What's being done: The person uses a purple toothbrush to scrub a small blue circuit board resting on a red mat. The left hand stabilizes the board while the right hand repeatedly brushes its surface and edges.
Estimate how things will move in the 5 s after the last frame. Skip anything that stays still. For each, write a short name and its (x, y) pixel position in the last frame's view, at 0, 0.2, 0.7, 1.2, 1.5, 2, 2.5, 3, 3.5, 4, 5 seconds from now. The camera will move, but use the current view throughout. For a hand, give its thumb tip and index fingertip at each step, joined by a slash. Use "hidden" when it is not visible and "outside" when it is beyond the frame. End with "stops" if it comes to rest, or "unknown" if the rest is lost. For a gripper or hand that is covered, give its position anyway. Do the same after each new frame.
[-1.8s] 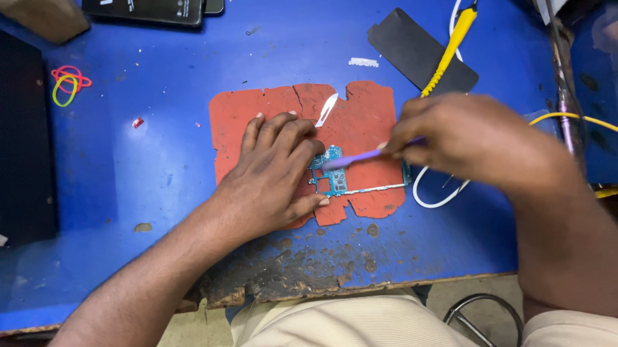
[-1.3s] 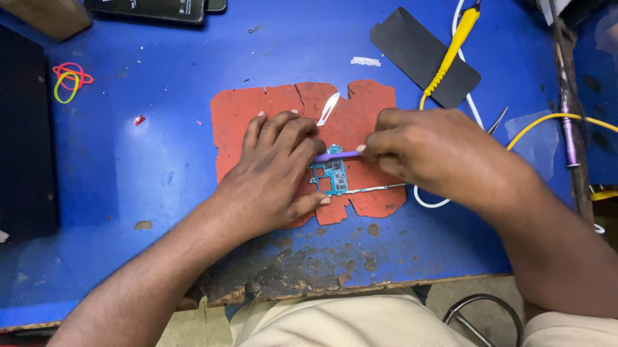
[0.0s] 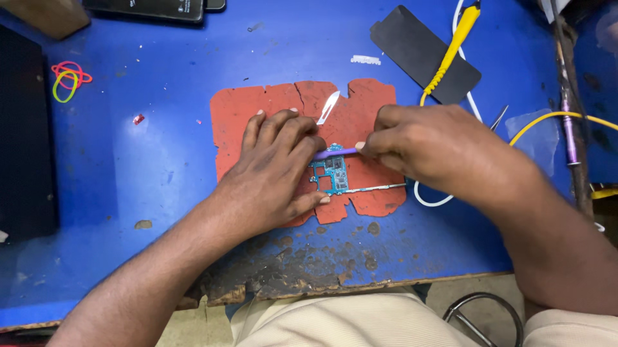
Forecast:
purple toothbrush: (349, 151) (363, 144) (361, 151) (356, 161) (354, 164) (370, 159) (370, 128) (360, 155) (348, 169) (366, 145) (359, 156)
left hand: (321, 204)/(321, 142) (323, 205)/(320, 141) (320, 205)/(320, 142) (320, 205)/(320, 144) (319, 205)/(319, 146) (322, 205)/(321, 144) (320, 202)/(324, 144) (308, 198)/(330, 149) stops
right hand: (394, 158)/(380, 149) (399, 153)/(388, 142) (397, 162)/(381, 153) (390, 171)/(370, 155) (391, 171)/(366, 157) (398, 166)/(386, 154) (398, 121)/(397, 107) (380, 141)/(381, 134) (369, 152)/(365, 142) (374, 139)/(371, 133) (378, 151)/(367, 142)

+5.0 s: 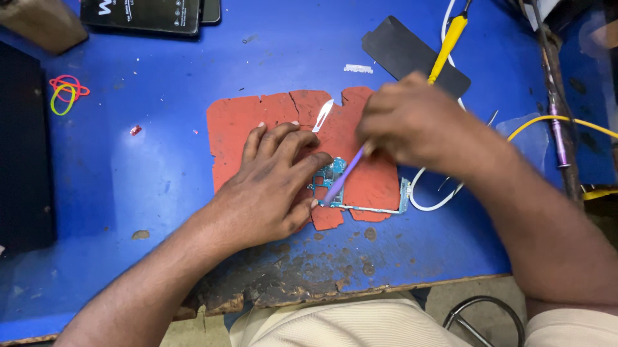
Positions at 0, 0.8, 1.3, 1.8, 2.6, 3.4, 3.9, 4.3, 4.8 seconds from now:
purple toothbrush: (353, 162) (362, 152) (345, 178) (364, 146) (346, 164) (361, 161) (357, 159) (348, 164) (371, 153)
left hand: (304, 201)/(325, 157) (307, 200)/(325, 156) (304, 201)/(325, 156) (311, 208)/(323, 154) (313, 209)/(321, 154) stops
right hand: (373, 157)/(361, 149) (371, 146)/(369, 139) (371, 160)/(363, 153) (376, 145)/(380, 132) (362, 169)/(382, 151) (376, 170)/(382, 152) (372, 164)/(383, 148) (374, 166)/(386, 153) (385, 163)/(404, 148)

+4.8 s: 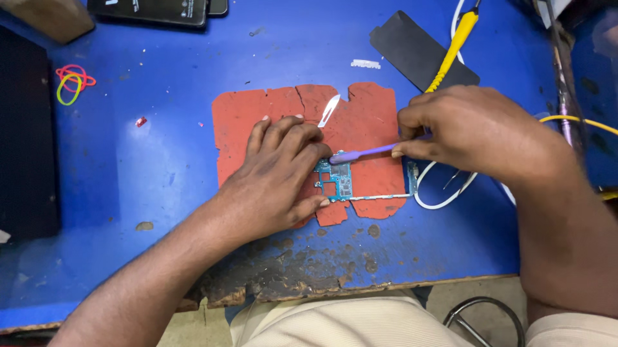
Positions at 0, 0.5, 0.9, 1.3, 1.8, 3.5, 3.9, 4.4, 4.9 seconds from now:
purple toothbrush: (377, 150) (355, 167) (351, 173) (372, 80) hidden hidden (341, 32) (384, 132) (375, 133)
small blue circuit board: (338, 179) (337, 180) (337, 181) (337, 175) (334, 177) (348, 174) (341, 171) (349, 171) (346, 175)
left hand: (320, 205)/(326, 150) (320, 205)/(326, 150) (321, 207)/(325, 150) (323, 199)/(326, 145) (320, 195)/(322, 149) (329, 195)/(333, 146) (326, 197)/(330, 143) (328, 196)/(340, 142) (326, 198)/(339, 145)
right hand: (390, 161)/(410, 146) (382, 173)/(383, 154) (379, 174)/(382, 155) (392, 93)/(393, 74) (249, 27)/(254, 17) unknown

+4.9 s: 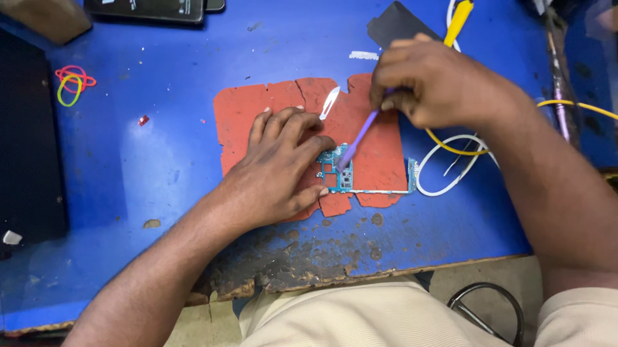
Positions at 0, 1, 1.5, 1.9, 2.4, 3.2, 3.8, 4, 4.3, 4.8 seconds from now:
purple toothbrush: (365, 128) (370, 141) (362, 147) (372, 142) (356, 150) (370, 145) (374, 146) (350, 164) (352, 163) (374, 147)
right hand: (387, 117)/(379, 111) (393, 142)/(392, 128) (391, 148)/(389, 135) (387, 150)/(385, 136) (387, 151)/(382, 136) (390, 155)/(387, 141) (387, 159)/(384, 145) (383, 163)/(381, 147) (386, 163)/(386, 146) (387, 157)/(385, 141)

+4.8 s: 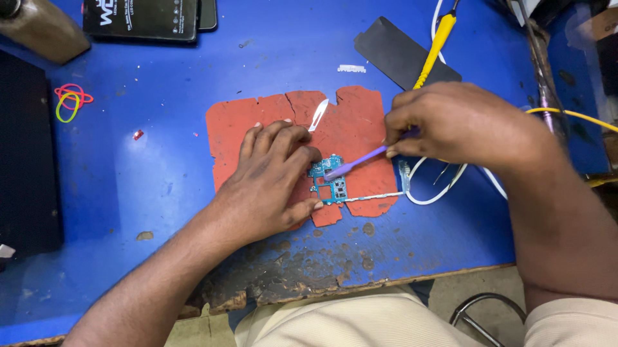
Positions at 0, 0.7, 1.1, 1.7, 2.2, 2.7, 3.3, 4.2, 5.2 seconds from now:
purple toothbrush: (369, 156) (363, 161) (369, 146) (358, 152) (357, 154) (351, 166) (351, 169) (364, 130) (356, 152)
right hand: (382, 166)/(380, 150) (383, 166)/(380, 151) (398, 140)/(395, 124) (382, 131)/(376, 134) (375, 136)/(371, 139) (367, 144)/(361, 141) (378, 146)/(367, 145) (379, 122)/(373, 115) (376, 157)/(378, 144)

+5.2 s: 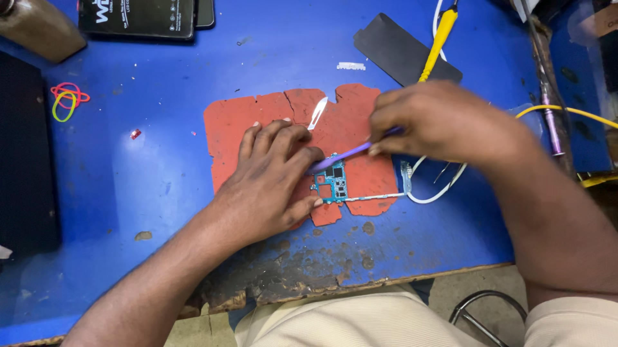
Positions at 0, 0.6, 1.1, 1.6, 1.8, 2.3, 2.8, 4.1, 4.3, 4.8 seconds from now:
purple toothbrush: (355, 151) (360, 151) (347, 161) (363, 153) (348, 161) (369, 152) (353, 169) (373, 140) (350, 169) (362, 138)
right hand: (375, 156)/(378, 143) (374, 161)/(374, 147) (376, 163)/(376, 147) (379, 161)/(378, 147) (381, 162)/(379, 146) (384, 161)/(384, 148) (377, 170)/(381, 151) (365, 135)/(376, 117) (356, 148)/(365, 127) (355, 137)/(367, 117)

